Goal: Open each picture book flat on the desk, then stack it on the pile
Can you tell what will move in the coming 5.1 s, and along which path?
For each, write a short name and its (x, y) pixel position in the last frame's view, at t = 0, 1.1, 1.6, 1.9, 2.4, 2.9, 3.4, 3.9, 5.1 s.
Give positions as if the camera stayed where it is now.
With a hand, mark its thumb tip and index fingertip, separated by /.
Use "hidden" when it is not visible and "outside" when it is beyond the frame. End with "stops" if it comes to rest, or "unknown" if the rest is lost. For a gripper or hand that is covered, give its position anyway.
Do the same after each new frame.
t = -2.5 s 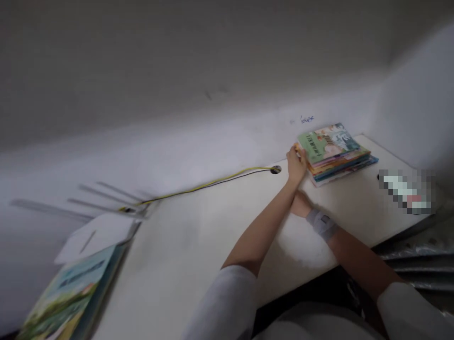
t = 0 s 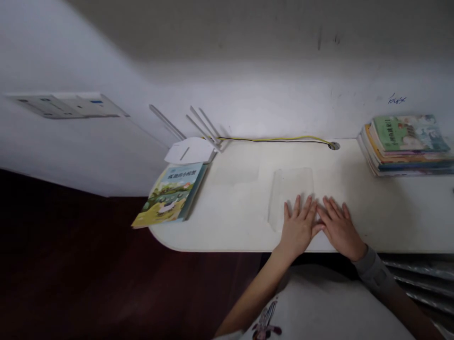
light blue picture book: (172, 194) (167, 192) (177, 177) (299, 185) (292, 196) (292, 197) (296, 192) (306, 194) (306, 198)
left hand: (324, 226)/(318, 204) (194, 197)/(187, 189) (153, 192)/(158, 185) (273, 188)/(276, 179) (269, 199)/(271, 191) (275, 202)/(271, 193) (304, 214)/(283, 183) (334, 214)/(343, 201) (343, 214)/(346, 203)
right hand: (322, 222)/(315, 207) (317, 226)/(313, 209) (316, 225)/(313, 210) (315, 223)/(313, 218) (317, 220)/(311, 207) (311, 230)/(307, 213) (314, 227)/(311, 209) (346, 212)/(350, 199) (356, 209)/(353, 194)

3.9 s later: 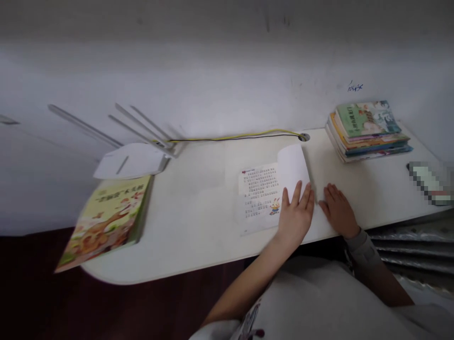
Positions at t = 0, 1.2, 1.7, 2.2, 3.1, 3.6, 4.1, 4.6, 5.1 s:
light blue picture book: (277, 192) (280, 196) (280, 195) (281, 196) (282, 194) (285, 193) (294, 191) stops
clear plastic book cover: (264, 199) (264, 199) (264, 199) (264, 199) (264, 199) (264, 199) (264, 199) (247, 180) (247, 180)
left hand: (308, 207)/(315, 193) (317, 205)/(320, 193) (316, 212)/(320, 198) (318, 213)/(323, 203) (253, 198)/(247, 184) (252, 200)/(242, 184) (257, 202)/(247, 186) (259, 203)/(250, 188) (262, 204)/(254, 191)
right hand: (320, 203)/(323, 189) (328, 198)/(325, 184) (327, 199)/(322, 188) (327, 199)/(322, 189) (320, 203)/(319, 189) (296, 224)/(297, 199) (305, 220)/(307, 196) (296, 223)/(297, 196) (296, 223)/(299, 196)

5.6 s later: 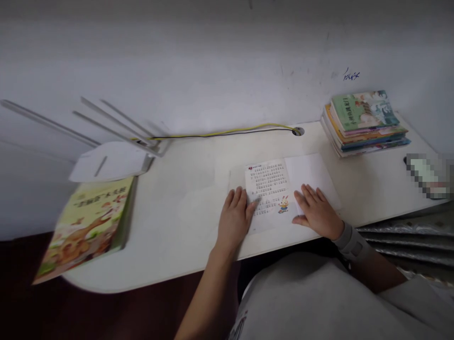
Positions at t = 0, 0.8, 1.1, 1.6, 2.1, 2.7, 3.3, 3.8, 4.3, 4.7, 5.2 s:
light blue picture book: (289, 190) (294, 188) (293, 190) (294, 188) (287, 190) (294, 188) (309, 181) stops
clear plastic book cover: (238, 179) (240, 179) (239, 180) (237, 186) (237, 186) (237, 186) (237, 186) (260, 180) (255, 183) (253, 181) (257, 183)
left hand: (254, 204)/(247, 191) (258, 206)/(251, 190) (260, 205)/(251, 190) (243, 205)/(243, 192) (246, 205)/(249, 196) (258, 209)/(254, 194) (275, 197)/(271, 182) (290, 208)/(287, 190) (278, 207)/(279, 189) (268, 208)/(270, 189) (280, 210)/(275, 192)
right hand: (292, 221)/(295, 194) (297, 219)/(299, 193) (298, 218)/(301, 193) (280, 225)/(278, 204) (302, 207)/(305, 212) (320, 208)/(317, 206) (295, 207)/(280, 201) (306, 204)/(295, 196) (281, 185)/(277, 170) (277, 182)/(273, 164) (284, 181)/(285, 168)

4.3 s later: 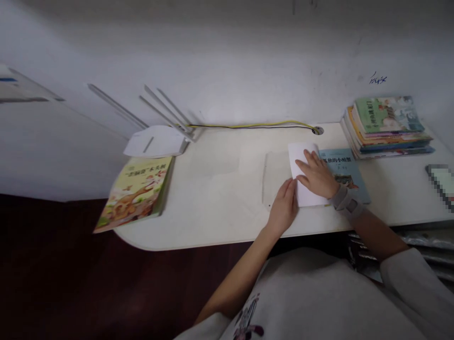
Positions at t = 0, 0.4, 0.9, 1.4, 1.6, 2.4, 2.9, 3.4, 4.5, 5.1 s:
left hand: (293, 197)/(296, 181) (284, 197)/(288, 180) (294, 201)/(291, 184) (298, 203)/(294, 186) (299, 203)/(293, 185) (305, 208)/(290, 183) (305, 210)/(292, 184) (323, 211)/(331, 196) (313, 211)/(319, 198) (288, 197)/(283, 181)
right hand: (299, 177)/(296, 163) (295, 175)/(292, 157) (301, 174)/(302, 163) (301, 174)/(302, 165) (299, 174)/(298, 165) (302, 182)/(303, 165) (300, 183)/(301, 167) (308, 164)/(310, 149) (302, 173)/(305, 156) (300, 178)/(303, 159)

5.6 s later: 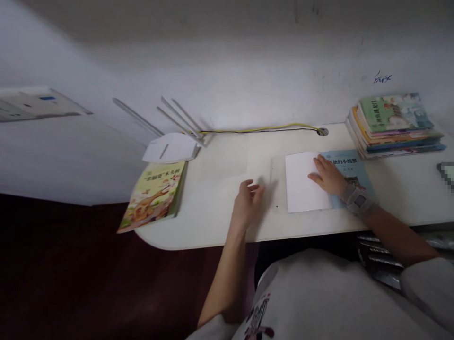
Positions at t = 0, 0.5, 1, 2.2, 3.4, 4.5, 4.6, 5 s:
light blue picture book: (326, 181) (306, 189) (320, 188) (315, 195) (316, 186) (308, 185) stops
clear plastic book cover: (277, 184) (265, 171) (305, 174) (316, 190) (316, 184) (308, 184) stops
left hand: (262, 188)/(257, 184) (241, 181)/(265, 178) (309, 177)/(297, 154) (294, 172)/(289, 172) (316, 184)/(302, 168) (316, 189)/(315, 169) (315, 188)/(312, 169) (289, 182)/(279, 169)
right hand: (307, 176)/(311, 158) (308, 201)/(304, 177) (306, 226)/(296, 193) (350, 174)/(352, 173) (338, 160)/(334, 156) (299, 190)/(297, 169) (303, 189)/(304, 168) (313, 184)/(314, 166)

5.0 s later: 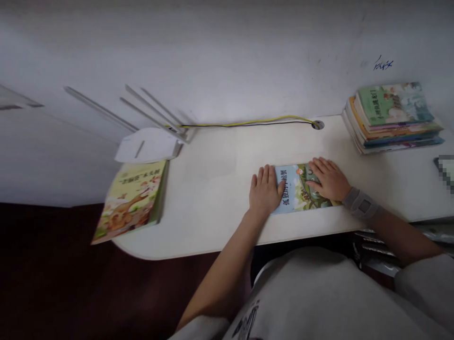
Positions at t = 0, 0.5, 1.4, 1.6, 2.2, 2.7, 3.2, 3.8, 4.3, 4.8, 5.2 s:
light blue picture book: (302, 187) (304, 186) (306, 189) (308, 189) (306, 185) (306, 187) (303, 187) (305, 186) (376, 103) (386, 102) (392, 102)
clear plastic book cover: (302, 185) (304, 183) (306, 186) (308, 187) (306, 185) (306, 187) (303, 187) (305, 186) (376, 103) (386, 102) (392, 102)
left hand: (282, 181)/(271, 167) (271, 172)/(265, 161) (275, 176)/(273, 176) (274, 174)/(269, 181) (308, 176)/(305, 163) (303, 175)/(299, 163) (286, 163)/(277, 165) (279, 195)/(275, 190) (333, 125)/(329, 118) unknown
right hand: (309, 183)/(309, 164) (317, 177)/(316, 160) (334, 168)/(332, 171) (335, 164)/(339, 171) (320, 161)/(328, 168) (309, 183)/(309, 165) (312, 182)/(314, 165) (315, 178)/(315, 163) (332, 163)/(328, 161) stops

